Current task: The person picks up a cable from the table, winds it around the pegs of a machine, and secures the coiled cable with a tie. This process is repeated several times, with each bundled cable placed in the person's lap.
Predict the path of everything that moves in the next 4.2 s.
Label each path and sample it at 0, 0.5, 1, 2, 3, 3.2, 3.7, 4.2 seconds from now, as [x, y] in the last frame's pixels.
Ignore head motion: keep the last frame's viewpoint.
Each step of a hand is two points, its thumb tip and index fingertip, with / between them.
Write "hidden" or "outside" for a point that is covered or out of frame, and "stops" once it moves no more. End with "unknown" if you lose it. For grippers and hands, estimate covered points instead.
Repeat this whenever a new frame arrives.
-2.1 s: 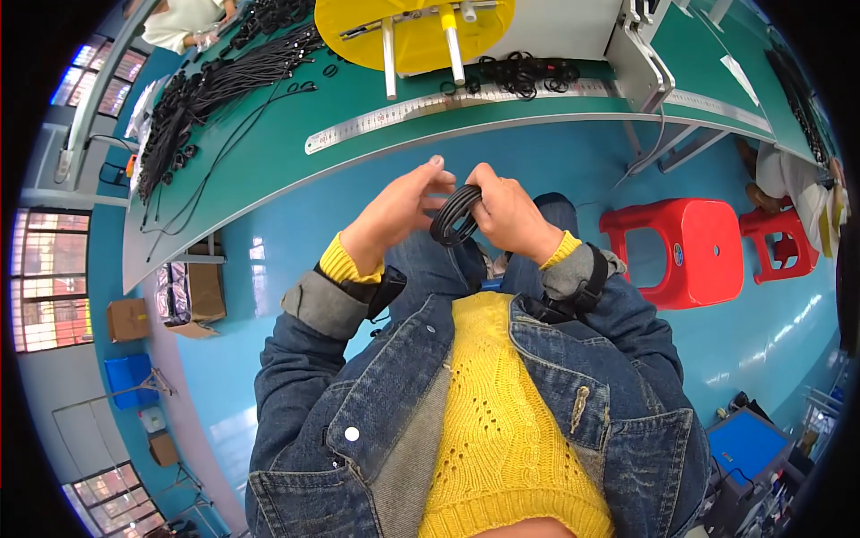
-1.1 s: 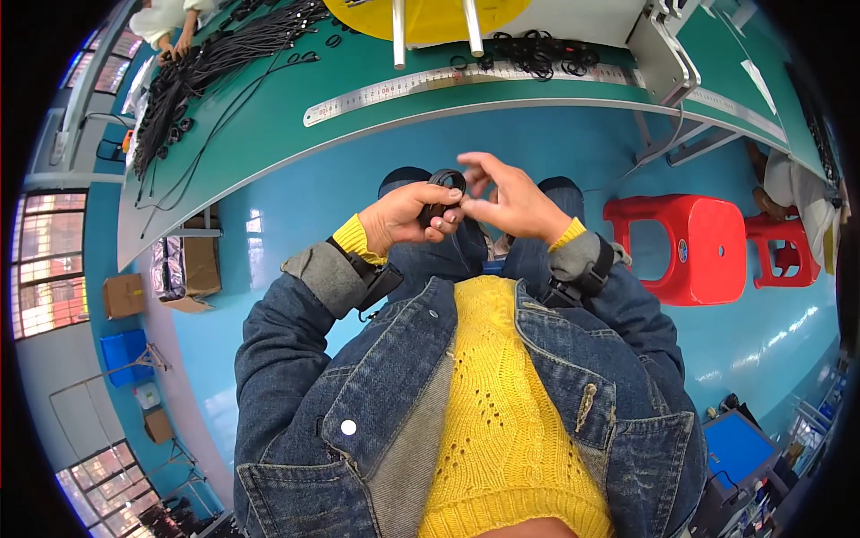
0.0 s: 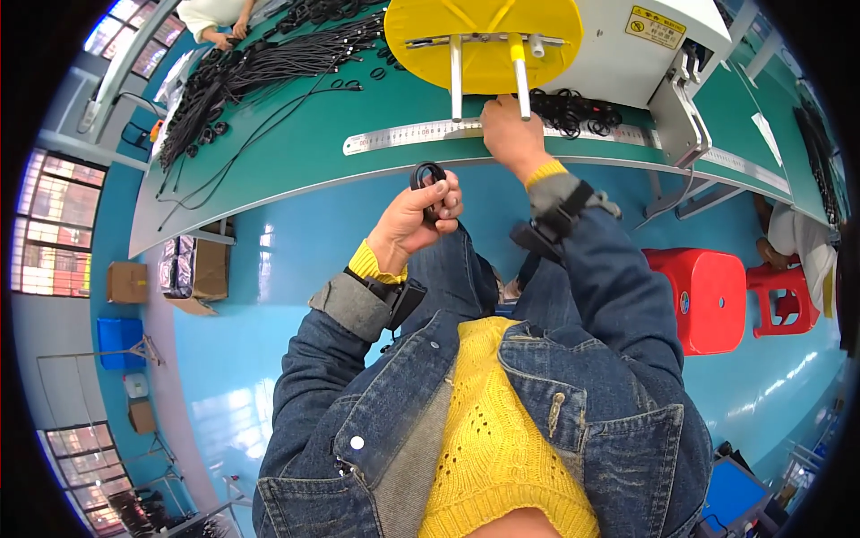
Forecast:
black cable: [429, 188] [452, 196] [492, 238] [483, 243] [476, 252] [471, 255] [257, 70] hidden
black cable: [239, 156] [239, 156] [239, 156] [239, 156] [239, 156] [239, 156] [239, 156] [257, 143]
black elastic tie: hidden [485, 217] [504, 224] hidden hidden hidden hidden hidden
left hand: [444, 182]/[452, 185] [477, 204]/[475, 205] [498, 270]/[499, 258] [490, 229]/[496, 250] [475, 237]/[499, 258] [487, 273]/[487, 280] [269, 82]/[283, 86] [344, 64]/[338, 67]
right hand: [483, 119]/[492, 117] [501, 220]/[490, 229] [508, 236]/[499, 205] [487, 243]/[488, 235] [471, 209]/[483, 241] [464, 235]/[478, 238] [508, 257]/[521, 269] [527, 256]/[535, 266]

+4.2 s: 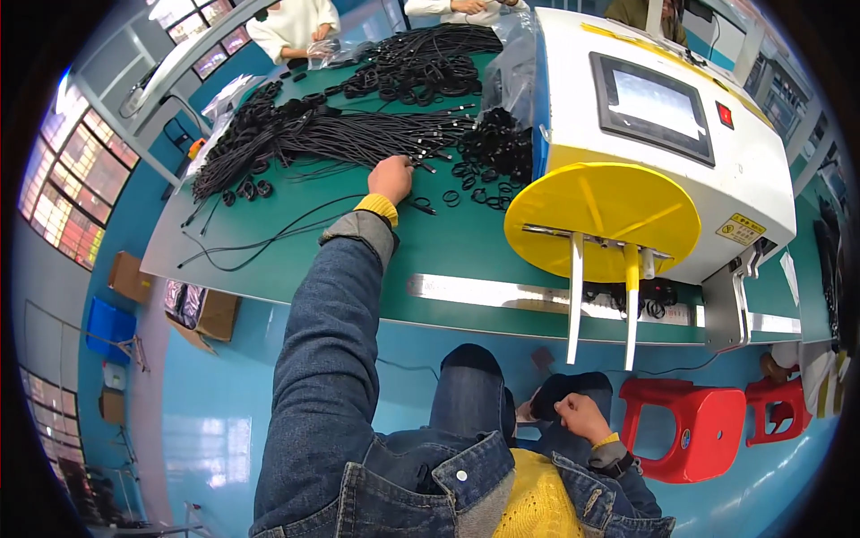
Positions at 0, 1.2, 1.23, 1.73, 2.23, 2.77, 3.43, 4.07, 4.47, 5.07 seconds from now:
black cable: [302, 229] [407, 362] [403, 359] [422, 325] [597, 278] [622, 309] [611, 288] [624, 299] [612, 295] [608, 292]
left hand: [409, 165]/[401, 165] [562, 267]/[568, 251] [564, 259]/[568, 244] [537, 253]/[537, 241] [536, 291]/[539, 267] [592, 313]/[608, 271] [613, 352]/[620, 335] [605, 313]/[611, 278] [593, 305]/[588, 252] [598, 306]/[588, 248]
right hand: [556, 405]/[561, 413] [627, 284]/[636, 279] [625, 276]/[633, 272] [613, 338]/[614, 338] [577, 390]/[578, 389] [608, 340]/[617, 334] [586, 318]/[582, 328] [611, 317]/[648, 285] [601, 320]/[627, 278] [616, 272]/[625, 260]

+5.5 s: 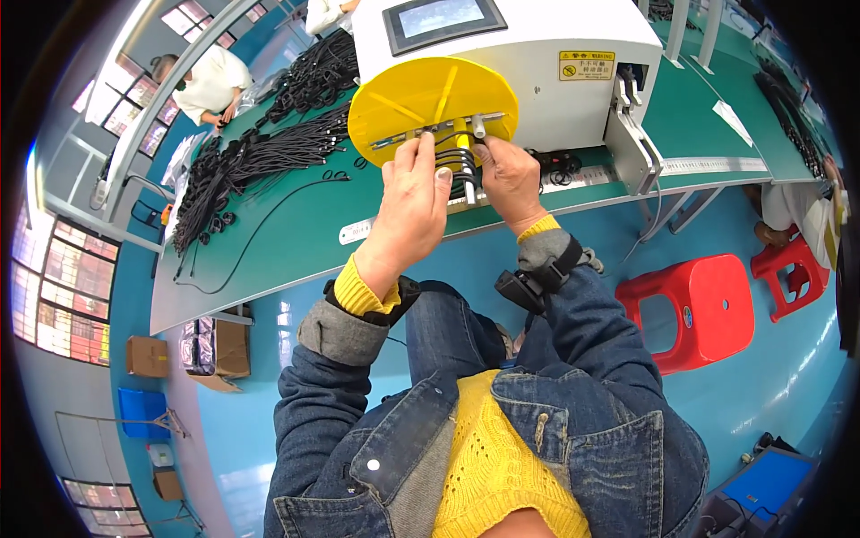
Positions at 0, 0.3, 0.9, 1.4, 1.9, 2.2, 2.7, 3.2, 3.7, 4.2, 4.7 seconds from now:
black cable: [453, 165] [452, 161] [457, 169] [452, 167] [457, 174] [466, 230] [463, 294] [472, 309] [467, 299] [467, 295] [433, 206]
left hand: [444, 175]/[427, 137] [443, 172]/[430, 139] [447, 171]/[447, 149] [441, 165]/[427, 149] [447, 167]/[438, 167] [457, 225]/[446, 226] [476, 288]/[487, 290] [486, 323]/[485, 328] [479, 318]/[481, 320] [484, 306]/[477, 303] [464, 208]/[461, 212]
right hand: [477, 147]/[482, 145] [473, 160]/[472, 155] [478, 166]/[478, 141] [467, 167]/[457, 156] [454, 189]/[461, 171] [460, 226]/[466, 220] [472, 273]/[471, 272] [475, 302]/[473, 294] [468, 302]/[468, 288] [457, 270]/[472, 265] [487, 206]/[480, 201]

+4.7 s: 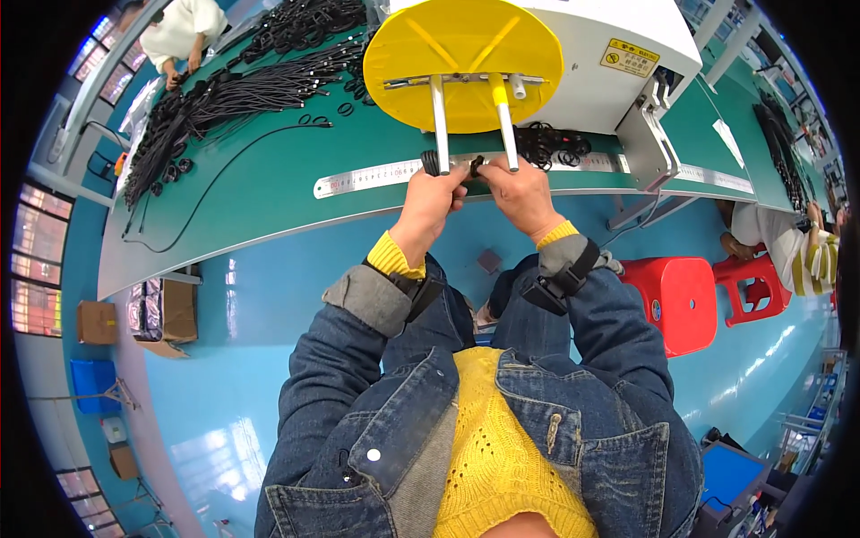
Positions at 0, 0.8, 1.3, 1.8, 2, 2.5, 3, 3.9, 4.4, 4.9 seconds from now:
black cable: [431, 165] [434, 148] [407, 154] [388, 148] [404, 184] [420, 220] [460, 252] [451, 258] hidden hidden
black elastic tie: [478, 164] [499, 154] [488, 168] [485, 179] [464, 194] [453, 267] [467, 231] hidden hidden hidden
small clump of black elastic ties: [474, 168] [475, 160] [443, 170] [434, 152] stops
left hand: [466, 173]/[462, 177] [463, 163]/[458, 162] [428, 160]/[429, 158] [400, 159]/[399, 154] [426, 186]/[426, 180] [447, 235]/[442, 225] [481, 281]/[477, 272] [472, 287]/[477, 270] [457, 319]/[447, 325] [239, 121]/[238, 105]
right hand: [490, 174]/[484, 167] [505, 145]/[507, 144] [491, 177]/[490, 175] [485, 186]/[485, 186] [467, 192]/[467, 197] [470, 277]/[458, 278] [477, 260]/[462, 228] [468, 239]/[478, 242] [428, 290]/[447, 286] [494, 291]/[499, 300]

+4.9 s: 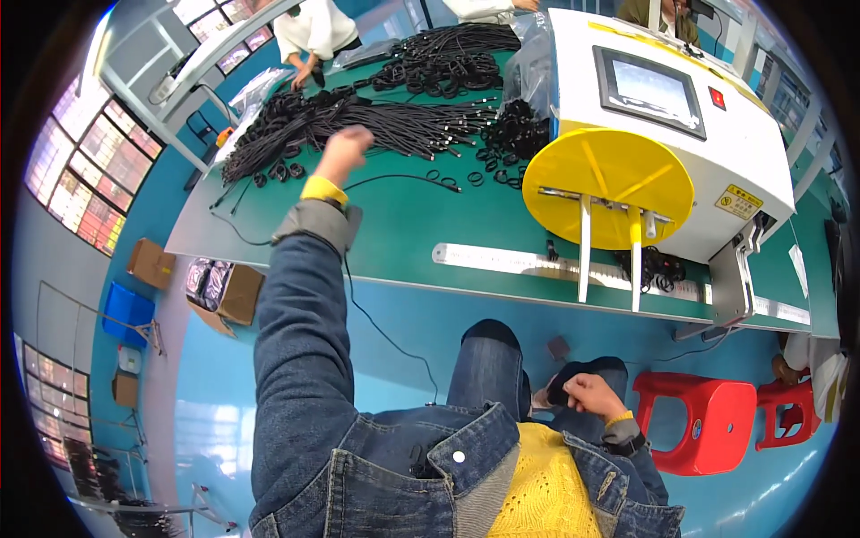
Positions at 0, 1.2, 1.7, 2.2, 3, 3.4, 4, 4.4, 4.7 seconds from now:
black cable: [360, 182] [414, 237] [425, 245] [420, 252] [581, 215] [591, 215] [577, 215] [579, 216] [582, 229]
left hand: [365, 152]/[365, 135] [566, 254]/[578, 243] [581, 207]/[583, 199] [551, 211]/[553, 198] [580, 257]/[592, 234] [615, 271]/[631, 258] [595, 263]/[599, 256] [596, 258]/[592, 198] [598, 265]/[601, 224]
right hand: [563, 385]/[564, 394] [641, 302]/[656, 281] [626, 229]/[636, 242] [613, 323]/[618, 327] [609, 354]/[611, 358] [612, 284]/[613, 285] [607, 268]/[617, 266] [603, 265]/[650, 216] [598, 266]/[641, 229]

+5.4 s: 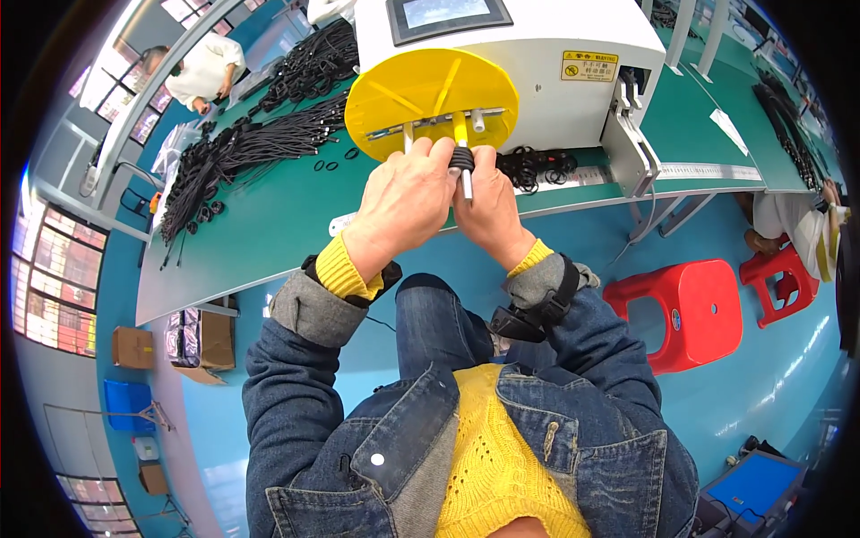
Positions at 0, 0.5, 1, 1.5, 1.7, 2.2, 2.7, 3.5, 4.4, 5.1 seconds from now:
black cable: [460, 159] [461, 289] [459, 328] [460, 303] [459, 302] [399, 264] [403, 174] [421, 184] [427, 198] [405, 197]
small clump of black elastic ties: [429, 188] [429, 188] [429, 188] [429, 188] [429, 188] [429, 188] [438, 191] [452, 196] [453, 202] [445, 197]
left hand: [452, 179]/[444, 165] [459, 277]/[462, 281] [483, 320]/[483, 330] [479, 314]/[478, 314] [471, 325]/[466, 323] [420, 263]/[418, 269] [422, 184]/[410, 181] [450, 196]/[440, 190] [456, 210]/[446, 206] [436, 199]/[428, 199]
right hand: [450, 176]/[468, 162] [475, 271]/[479, 262] [477, 304]/[480, 294] [468, 299]/[465, 290] [462, 302]/[459, 293] [447, 198]/[448, 187] [432, 194]/[433, 189] [466, 194]/[470, 196] [460, 203]/[465, 201] [475, 186]/[474, 194]

